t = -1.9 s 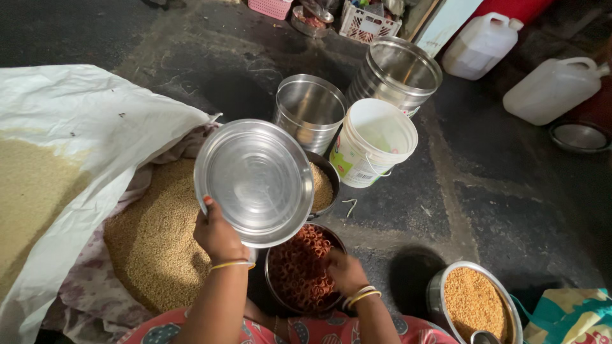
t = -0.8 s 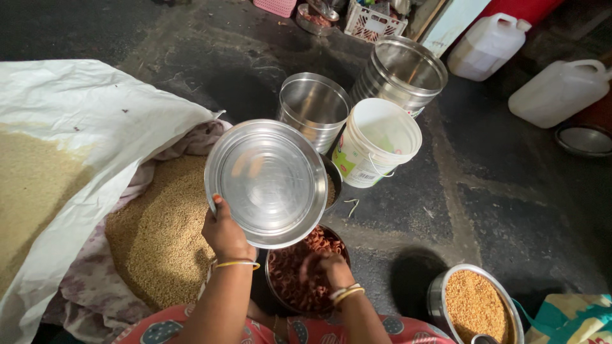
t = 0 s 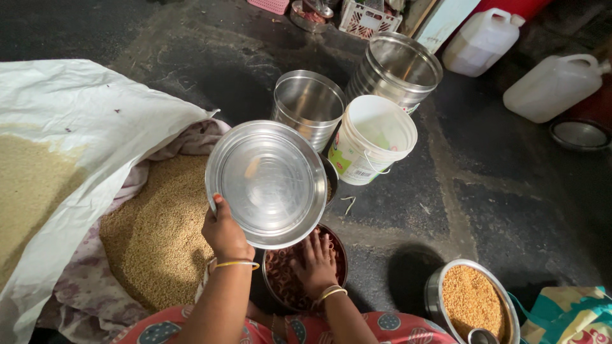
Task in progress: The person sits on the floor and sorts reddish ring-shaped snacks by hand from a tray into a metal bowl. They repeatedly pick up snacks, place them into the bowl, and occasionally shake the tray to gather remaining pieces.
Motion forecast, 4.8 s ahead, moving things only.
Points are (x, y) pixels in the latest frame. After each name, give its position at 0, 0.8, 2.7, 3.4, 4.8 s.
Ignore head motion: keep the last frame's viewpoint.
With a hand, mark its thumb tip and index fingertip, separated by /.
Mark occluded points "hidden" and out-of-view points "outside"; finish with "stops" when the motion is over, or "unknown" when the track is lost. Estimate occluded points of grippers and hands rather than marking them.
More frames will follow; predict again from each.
round steel lid with red handle: (266, 183) (290, 197) hidden hidden hidden
steel bowl of reddish ring snacks: (302, 270) (302, 270) (302, 270) (303, 262) (307, 255)
left hand: (217, 195)/(226, 191) (239, 202)/(246, 204) (305, 273)/(303, 243) (295, 283)/(281, 254) (263, 250)/(263, 246)
right hand: (291, 263)/(307, 232) (346, 248)/(342, 234) outside (349, 274)/(355, 253) (349, 265)/(347, 252)

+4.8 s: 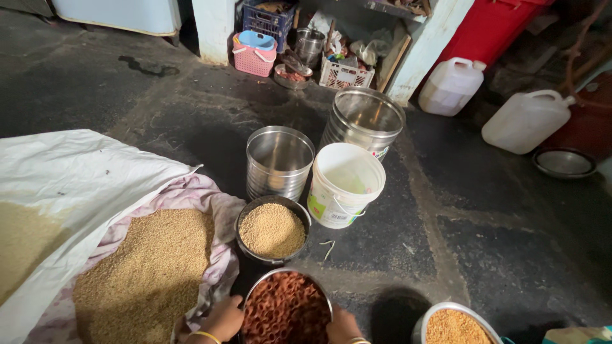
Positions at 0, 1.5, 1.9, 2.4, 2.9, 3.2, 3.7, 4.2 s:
round steel lid with red handle: hidden (245, 324) (261, 335) (305, 317) (307, 308) (307, 308) (302, 310) (301, 306)
steel bowl of reddish ring snacks: (287, 310) (309, 312) (302, 305) hidden hidden hidden hidden hidden
left hand: (237, 307)/(239, 302) (239, 299)/(241, 282) (258, 299)/(258, 293) (278, 310)/(263, 307) (273, 314)/(271, 300) (273, 301)/(266, 300) (267, 290)/(264, 288) (267, 284)/(264, 290)
right hand: (330, 319)/(329, 305) (344, 310)/(348, 307) outside/(281, 336) (343, 314)/(340, 297) (340, 292)/(343, 282) (339, 286)/(344, 281) (331, 287)/(334, 285) (331, 283)/(335, 286)

